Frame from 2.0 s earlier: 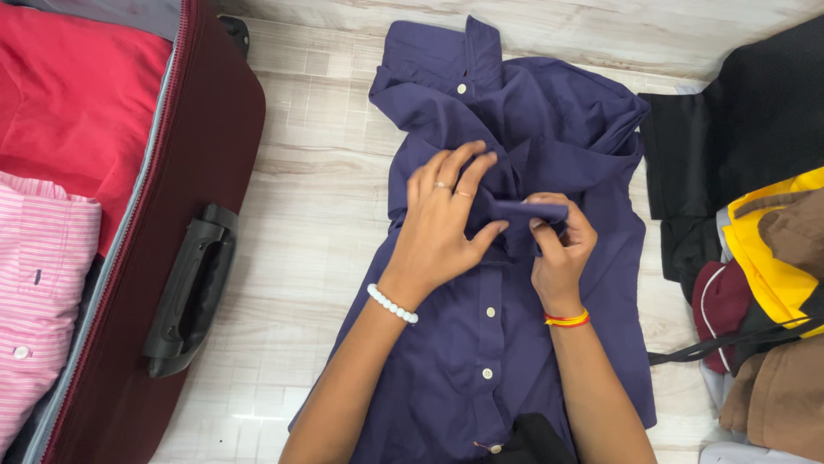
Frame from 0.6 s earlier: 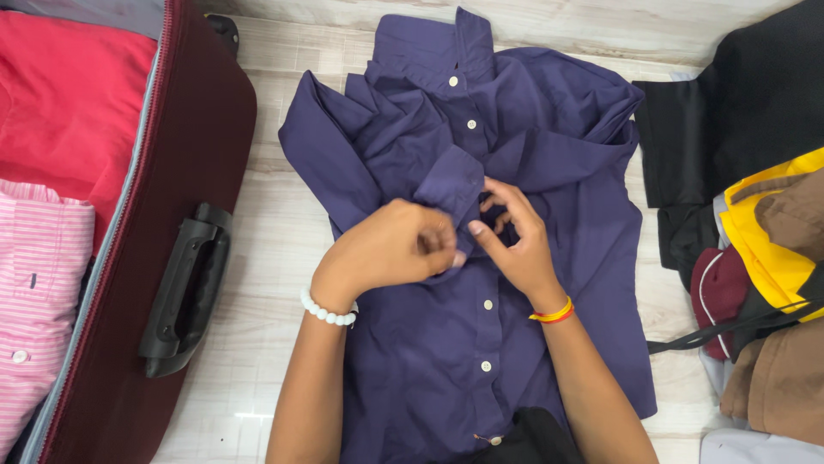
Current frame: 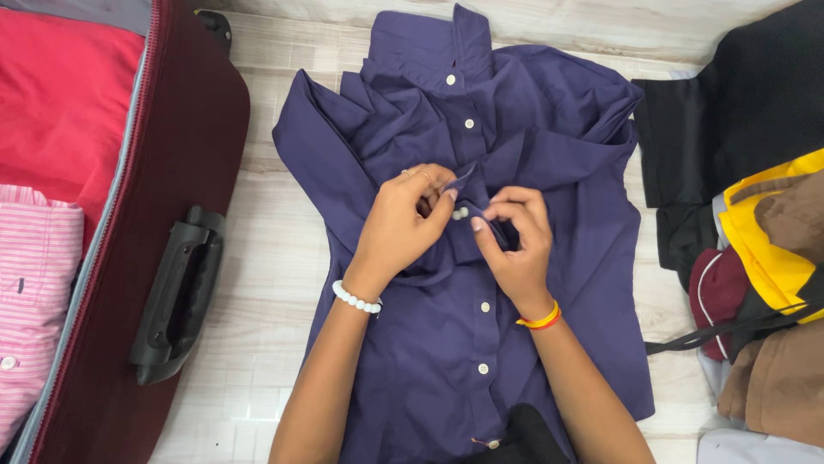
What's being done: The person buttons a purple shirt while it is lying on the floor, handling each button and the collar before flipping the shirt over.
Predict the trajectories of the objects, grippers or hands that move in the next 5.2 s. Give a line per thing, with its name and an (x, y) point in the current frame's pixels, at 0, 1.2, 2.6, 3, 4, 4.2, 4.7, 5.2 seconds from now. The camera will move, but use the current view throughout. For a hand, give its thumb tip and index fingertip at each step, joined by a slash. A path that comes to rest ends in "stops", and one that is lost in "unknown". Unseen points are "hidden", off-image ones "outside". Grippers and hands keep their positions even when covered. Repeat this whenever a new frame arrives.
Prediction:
left hand: (452, 194)/(450, 187) (457, 208)/(460, 194) stops
right hand: (479, 219)/(489, 214) (477, 219)/(474, 201) (478, 210)/(480, 206) (473, 213)/(478, 205) (474, 214)/(478, 206) (474, 215)/(476, 205) (480, 214)/(485, 207) (469, 220)/(477, 216)

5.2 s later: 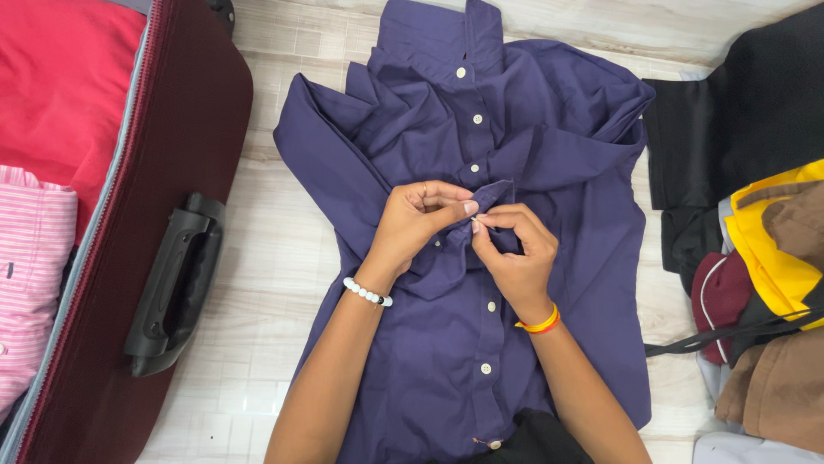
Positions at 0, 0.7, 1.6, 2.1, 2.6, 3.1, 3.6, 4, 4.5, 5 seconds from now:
left hand: (467, 207)/(471, 197) (467, 216)/(471, 195) (474, 230)/(474, 214) (471, 223)/(472, 210) (467, 228)/(468, 218) (472, 228)/(469, 211) (475, 225)/(477, 213) (471, 210)/(480, 198) (465, 201)/(467, 195) (470, 197)/(467, 184)
right hand: (477, 222)/(486, 218) (482, 220)/(486, 211) (490, 219)/(488, 208) (487, 218)/(492, 211) (493, 227)/(484, 212) (494, 223)/(492, 219) (501, 216)/(494, 204) (498, 221)/(495, 209) (488, 212)/(515, 190) (485, 206)/(491, 192)

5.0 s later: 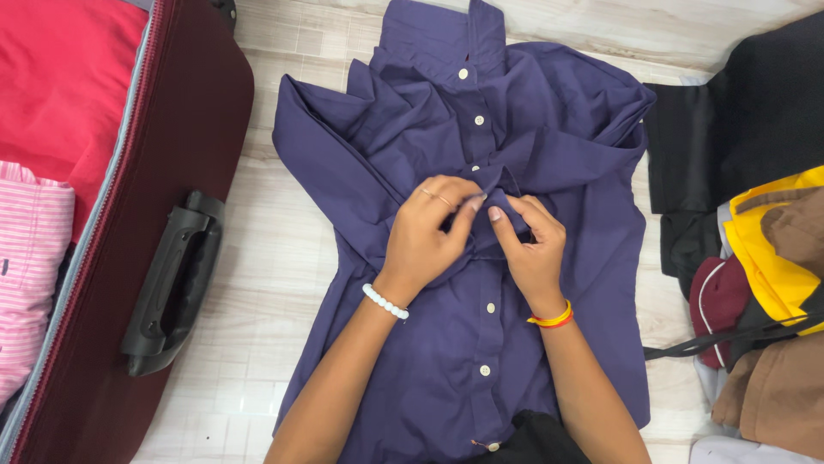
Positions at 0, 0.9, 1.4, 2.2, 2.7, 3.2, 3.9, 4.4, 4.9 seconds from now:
left hand: (477, 202)/(474, 189) (476, 205)/(477, 200) (481, 208)/(486, 199) (477, 206)/(484, 200) (483, 216)/(487, 206) (492, 219)/(486, 206) (480, 211)/(486, 205) stops

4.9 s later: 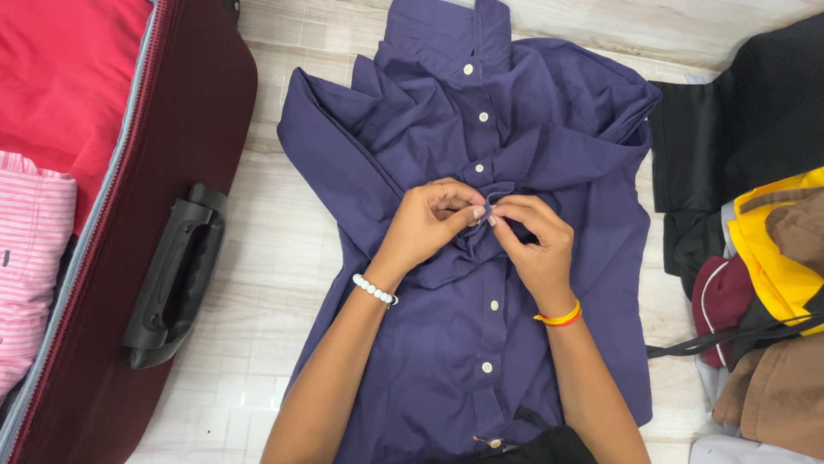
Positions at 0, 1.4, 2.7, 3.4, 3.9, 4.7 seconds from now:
purple button-up shirt: (489, 258) (488, 258) (490, 261) (463, 244) (471, 292) (479, 284)
left hand: (481, 211)/(484, 205) (486, 212)/(492, 205) (491, 207)/(498, 200) (497, 328)/(507, 332) (464, 180)/(413, 120) (426, 148)/(426, 126)
right hand: (492, 216)/(495, 208) (500, 212)/(507, 208) (506, 222)/(509, 210) (458, 59)/(501, 13) (503, 234)/(482, 218) (491, 208)/(498, 196)

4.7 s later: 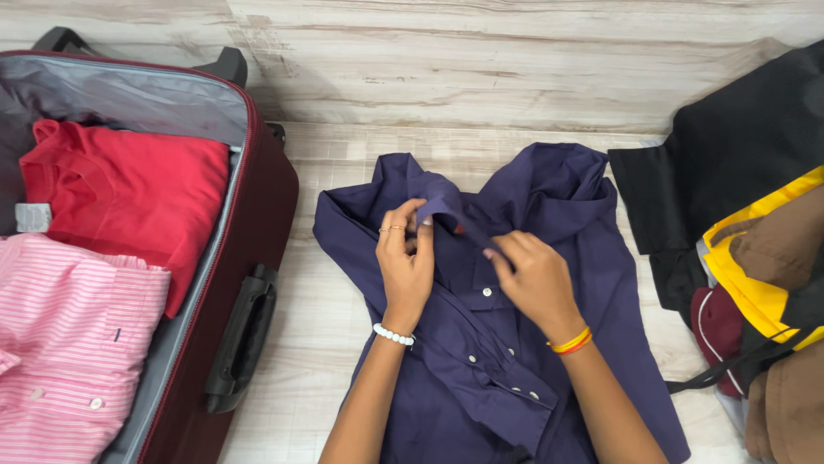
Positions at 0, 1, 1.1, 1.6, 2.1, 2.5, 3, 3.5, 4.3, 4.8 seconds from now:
left hand: (428, 217)/(426, 202) (454, 242)/(458, 231) (454, 236)/(444, 214) (445, 248)/(461, 231) (460, 269)/(455, 267) (456, 246)/(430, 275) (441, 247)/(444, 201) (429, 221)/(429, 196) (475, 244)/(447, 185) (491, 282)/(465, 239)
right hand: (488, 254)/(492, 244) (545, 244)/(534, 247) (528, 252)/(522, 245) (540, 238)/(525, 229) (545, 276)/(536, 269) (547, 255)/(532, 263) (538, 266)/(519, 256) (541, 242)/(532, 209) (542, 220)/(546, 191) (543, 213)/(551, 192)

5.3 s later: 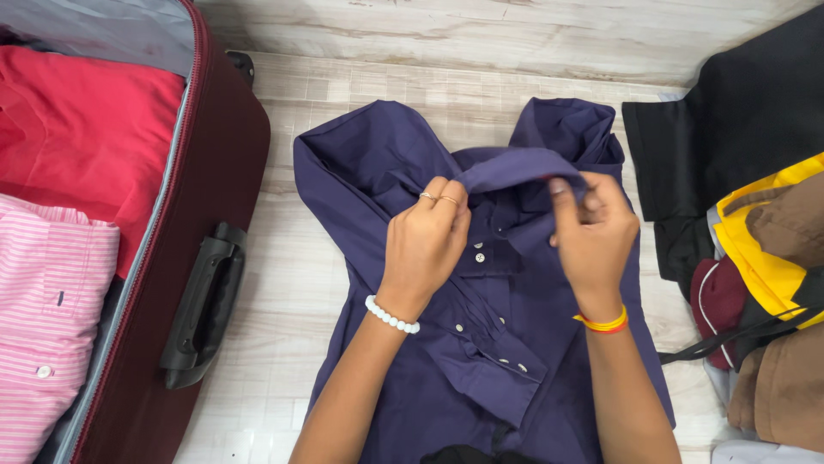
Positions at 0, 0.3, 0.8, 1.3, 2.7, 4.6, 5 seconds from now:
purple button-up shirt: (489, 289) (488, 286) (488, 276) (482, 278) (487, 297) outside outside
left hand: (464, 202)/(458, 199) (447, 199)/(434, 200) (420, 182)/(405, 143) (336, 200)/(307, 166) (355, 162)/(352, 175) outside outside
right hand: (552, 182)/(562, 181) (590, 180)/(608, 170) (537, 198)/(579, 141) (615, 196)/(622, 198) (659, 197)/(665, 167) outside (803, 383)/(817, 344)

